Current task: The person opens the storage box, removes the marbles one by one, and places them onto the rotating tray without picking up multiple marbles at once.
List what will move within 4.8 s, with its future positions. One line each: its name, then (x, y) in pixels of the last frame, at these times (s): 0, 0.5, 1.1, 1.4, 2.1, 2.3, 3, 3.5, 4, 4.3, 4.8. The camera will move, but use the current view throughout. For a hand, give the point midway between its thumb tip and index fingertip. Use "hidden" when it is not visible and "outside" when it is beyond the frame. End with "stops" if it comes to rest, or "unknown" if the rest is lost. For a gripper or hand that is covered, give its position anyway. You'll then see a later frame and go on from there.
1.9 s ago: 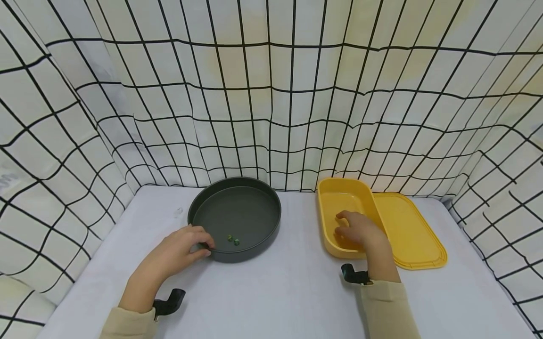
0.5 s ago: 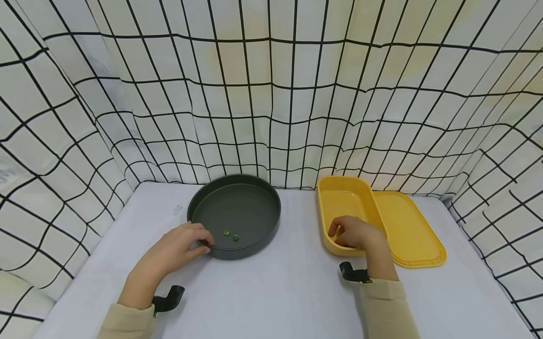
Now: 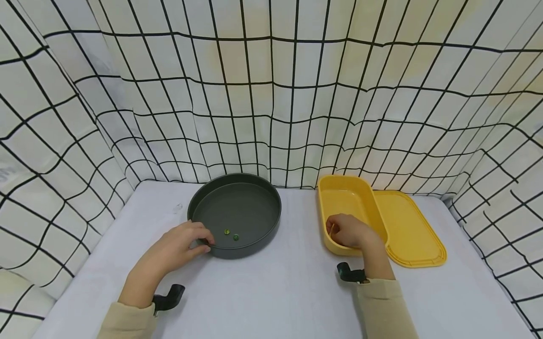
blue marble: hidden hidden (332, 213) (335, 204) (329, 201) (324, 201) (307, 203) (294, 210) (281, 213) (268, 214) (251, 214)
right hand: (322, 234) (318, 222) (320, 206) (324, 199) (319, 197) (314, 199) (296, 201) (282, 207) (269, 210) (259, 211) (240, 211)

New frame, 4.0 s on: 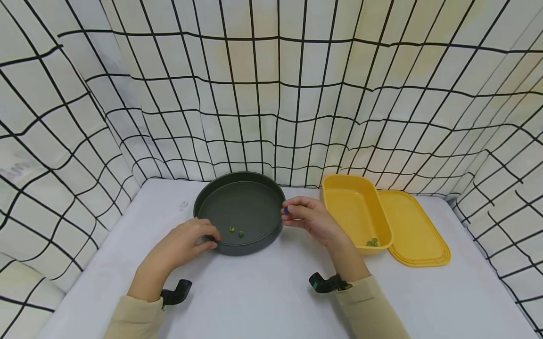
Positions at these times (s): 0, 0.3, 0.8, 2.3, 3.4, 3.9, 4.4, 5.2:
blue marble: (286, 211) (274, 212) (256, 211) hidden hidden (236, 221) stops
right hand: (274, 208) (264, 209) (246, 209) (238, 229) (301, 206) (327, 208) (332, 212) (333, 216)

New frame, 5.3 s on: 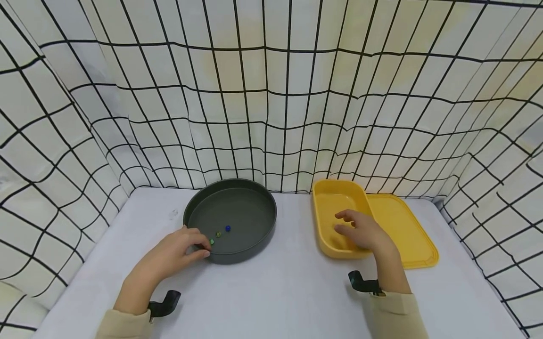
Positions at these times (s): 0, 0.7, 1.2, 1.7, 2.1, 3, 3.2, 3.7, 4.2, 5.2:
clear greenish marble: hidden hidden hidden hidden hidden hidden (346, 198) (350, 206) (333, 197) (264, 206)
right hand: (324, 221) (327, 226) (327, 236) (325, 243) (327, 243) (326, 207) (335, 194) (341, 200) (325, 194) (257, 204)

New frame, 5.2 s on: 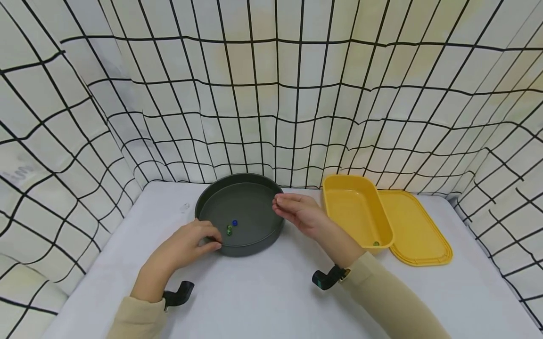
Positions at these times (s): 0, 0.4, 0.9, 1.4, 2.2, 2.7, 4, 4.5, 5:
clear greenish marble: (274, 201) (259, 203) (244, 212) (239, 222) (240, 230) hidden (227, 198) stops
right hand: (267, 198) (253, 200) (238, 211) (235, 220) (234, 228) (294, 199) (324, 223) (325, 228) (335, 230)

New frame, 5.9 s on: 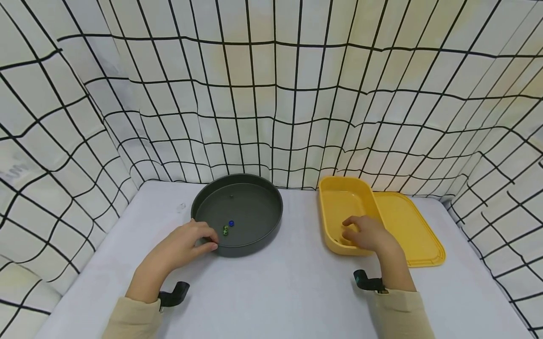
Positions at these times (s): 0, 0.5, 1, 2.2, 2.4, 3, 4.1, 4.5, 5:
right hand: (332, 229) (323, 236) (320, 236) (323, 238) (323, 237) (323, 233) (317, 212) (311, 215) (309, 216)

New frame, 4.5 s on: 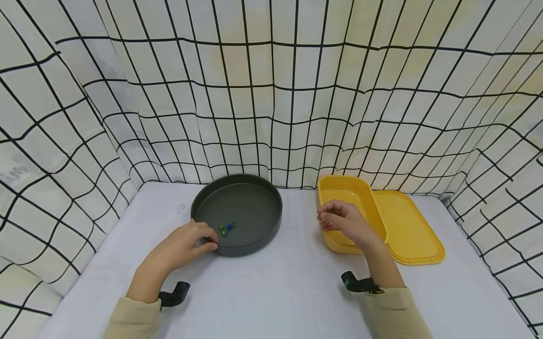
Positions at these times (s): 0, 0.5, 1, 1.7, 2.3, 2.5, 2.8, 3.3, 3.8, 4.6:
clear glass marble: (319, 216) (318, 216) (314, 217) (298, 221) (270, 221) (259, 220) (249, 216) (246, 216) (244, 221) (243, 228)
right hand: (310, 215) (308, 215) (305, 217) (289, 220) (261, 221) (251, 220) (240, 216) (237, 216) (236, 221) (235, 229)

